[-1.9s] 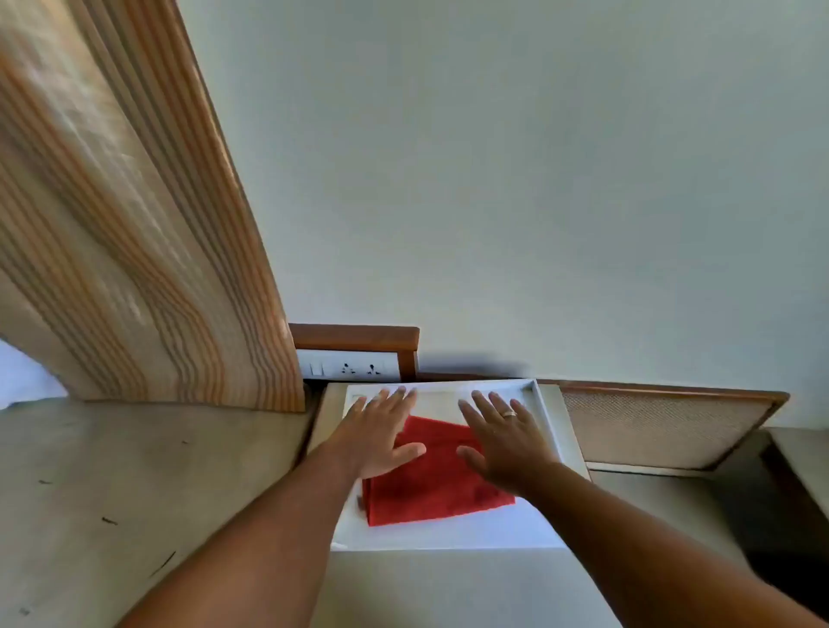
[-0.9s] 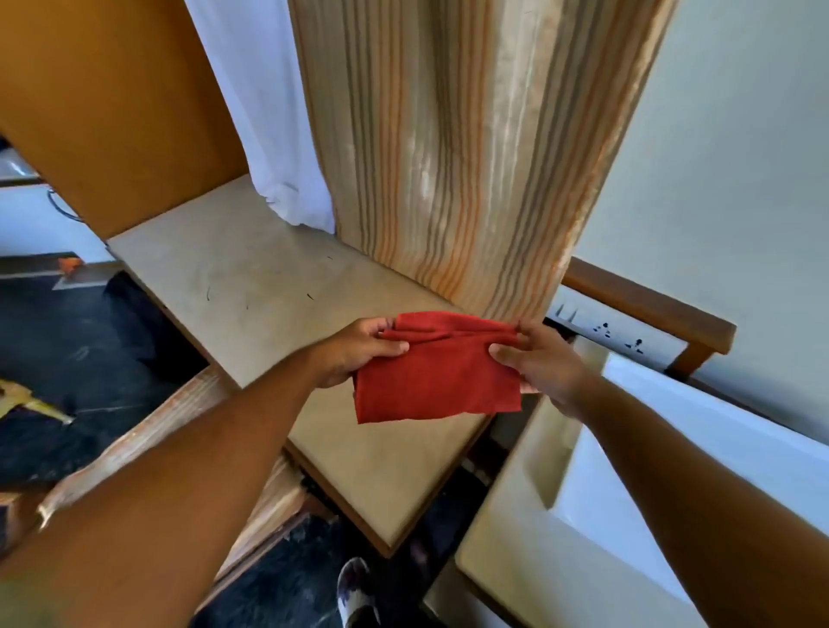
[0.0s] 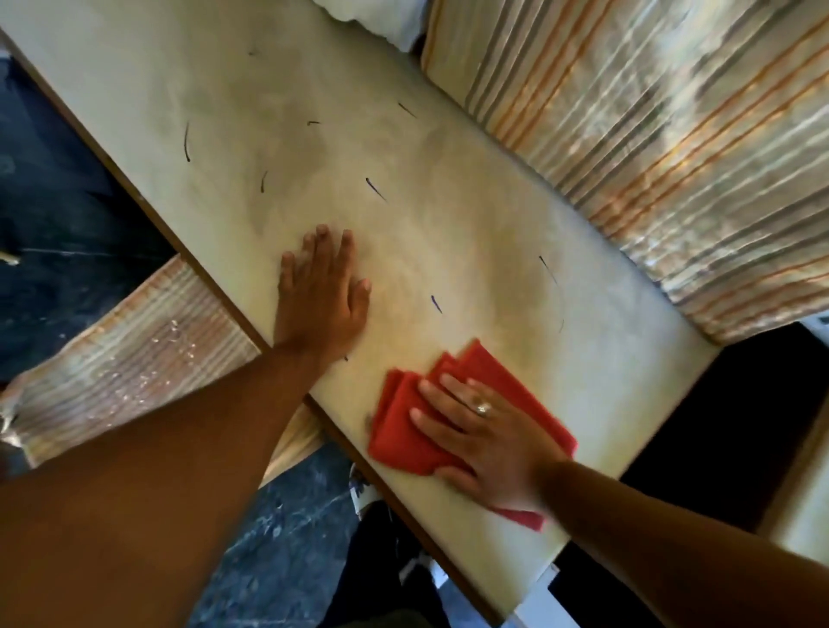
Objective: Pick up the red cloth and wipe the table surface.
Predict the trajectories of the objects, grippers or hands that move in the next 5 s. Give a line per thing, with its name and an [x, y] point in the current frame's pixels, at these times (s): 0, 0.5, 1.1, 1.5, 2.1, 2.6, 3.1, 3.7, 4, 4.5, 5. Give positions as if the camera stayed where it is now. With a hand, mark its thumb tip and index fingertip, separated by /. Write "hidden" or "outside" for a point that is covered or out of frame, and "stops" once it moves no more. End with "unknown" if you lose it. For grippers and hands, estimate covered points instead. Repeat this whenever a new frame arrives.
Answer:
red cloth: [466, 430] [527, 408] [541, 349] [473, 278] [483, 359] [538, 345] [446, 360] [366, 335] [364, 254] [351, 303] [399, 181]
left hand: [362, 283]/[343, 231] [357, 281]/[341, 236] [357, 280]/[341, 235] [357, 280]/[342, 234] [357, 286]/[344, 241] [358, 289]/[343, 244] [325, 268]/[318, 216] [259, 158]/[238, 105] [253, 155]/[237, 108] stops
right hand: [434, 463]/[415, 402] [505, 403]/[483, 383] [499, 338]/[508, 298] [432, 273]/[428, 241] [441, 378]/[435, 319] [498, 339]/[510, 291] [400, 373]/[408, 315] [336, 342]/[320, 295] [322, 244]/[320, 212] [308, 288]/[302, 277] [361, 158]/[360, 142]

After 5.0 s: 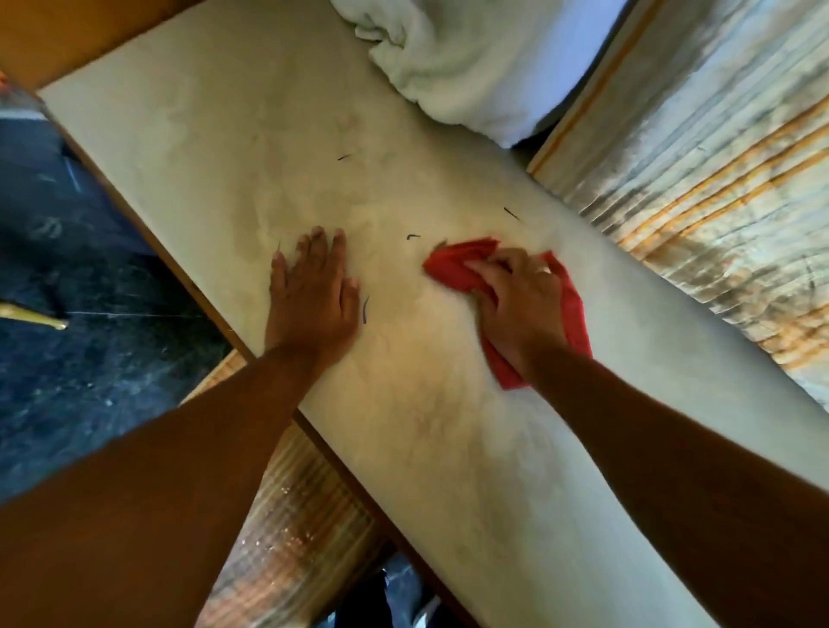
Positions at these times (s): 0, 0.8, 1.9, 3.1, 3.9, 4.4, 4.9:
red cloth: [516, 304] [531, 328] [479, 209] [363, 333] [316, 237] [309, 339] [337, 318]
left hand: [350, 278]/[333, 230] [348, 283]/[338, 241] [249, 169]/[226, 136] [249, 169]/[223, 131] stops
right hand: [475, 283]/[470, 260] [487, 324]/[499, 271] [437, 197]/[448, 162] [341, 348]/[312, 336] [289, 247]/[266, 228] [270, 365]/[242, 358] [319, 349]/[283, 346]

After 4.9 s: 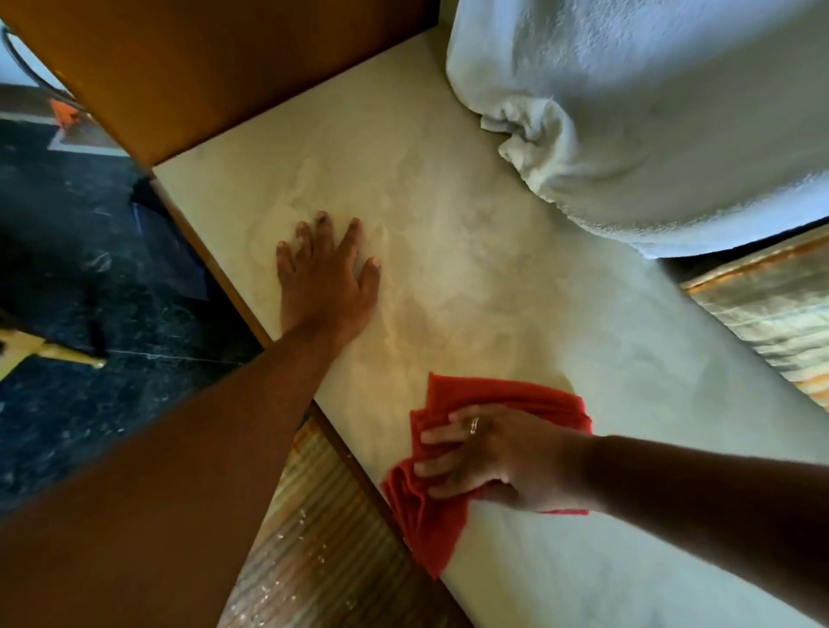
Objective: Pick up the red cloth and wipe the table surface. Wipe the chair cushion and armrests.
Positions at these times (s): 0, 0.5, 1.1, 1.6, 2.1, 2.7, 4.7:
red cloth: [479, 456] [481, 525] [501, 510] [502, 284] [755, 510] outside [316, 523]
left hand: [370, 262]/[351, 220] [372, 263]/[351, 221] [369, 263]/[350, 220] [348, 260]/[335, 222] [450, 379]/[439, 313] outside/[587, 561] [253, 523]/[234, 484]
right hand: [457, 493]/[419, 489] [451, 600]/[408, 563] [470, 572]/[425, 510] [448, 277]/[450, 236] [682, 499]/[681, 437] outside [301, 511]/[287, 483]

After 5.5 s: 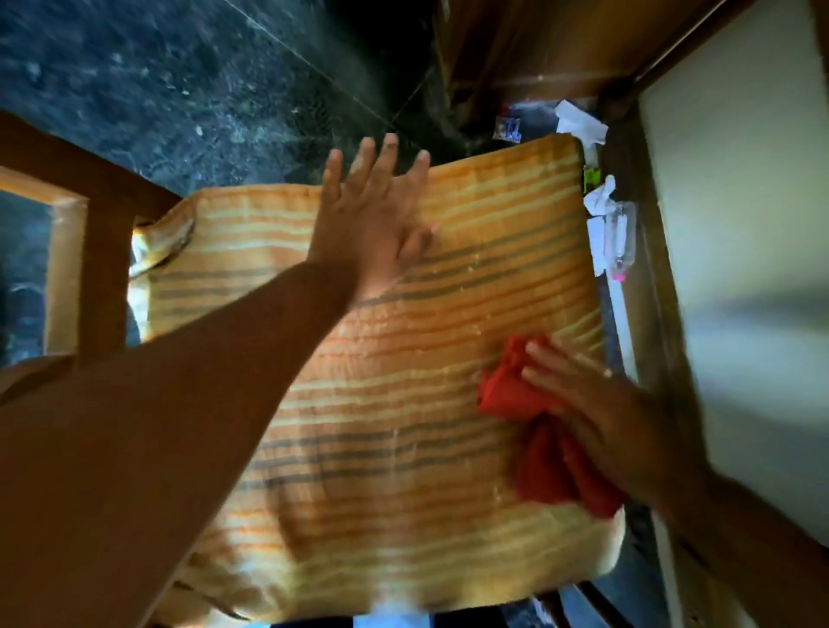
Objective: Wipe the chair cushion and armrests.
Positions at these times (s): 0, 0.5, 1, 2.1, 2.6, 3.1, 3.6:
red cloth: [551, 425] [476, 399] [558, 310] [372, 330] [385, 231] [487, 204] [336, 342]
left hand: [427, 226]/[417, 163] [428, 225]/[438, 176] [429, 224]/[436, 174] [307, 347]/[252, 289] [303, 344]/[254, 288] [312, 315]/[265, 250] [281, 215]/[271, 172]
right hand: [542, 398]/[514, 365] [457, 365]/[434, 331] [555, 282]/[559, 239] [334, 328]/[303, 296] [352, 199]/[340, 159] [479, 151]/[472, 110] [289, 375]/[278, 332]

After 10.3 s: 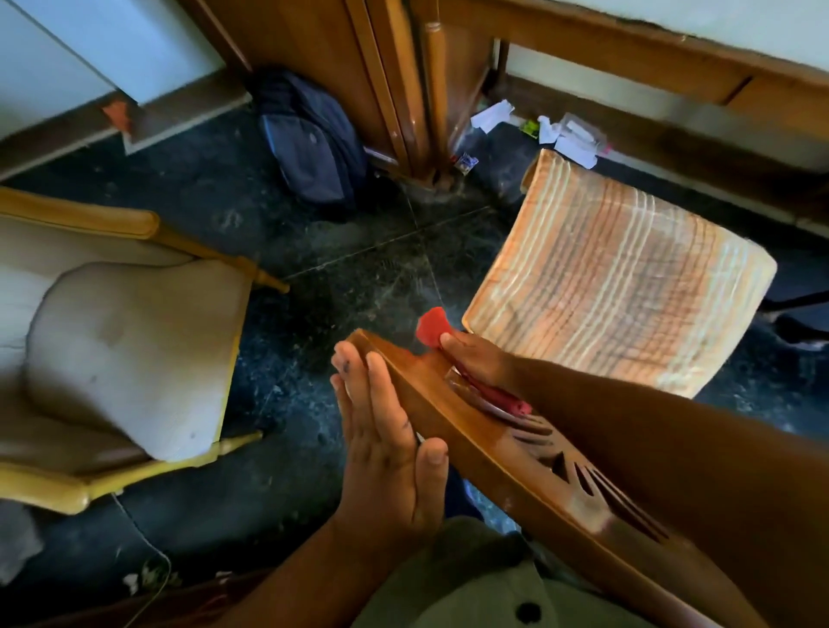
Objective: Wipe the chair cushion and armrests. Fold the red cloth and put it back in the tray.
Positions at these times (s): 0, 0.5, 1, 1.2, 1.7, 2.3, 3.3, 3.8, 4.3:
red cloth: [469, 369] [452, 400] outside [532, 464] [542, 514] [382, 363] [495, 464] [498, 530] outside
left hand: [431, 420]/[372, 345] [427, 436]/[363, 348] [435, 338]/[442, 265] [402, 367]/[434, 264] [471, 478]/[523, 446] [434, 395]/[408, 375] [535, 610]/[526, 511] outside/[544, 501] outside
right hand: [434, 336]/[424, 347] [461, 397]/[418, 415] outside/[662, 546] [440, 487]/[451, 406] [765, 610]/outside [759, 591]/outside outside/[826, 515] [598, 610]/[608, 517] outside

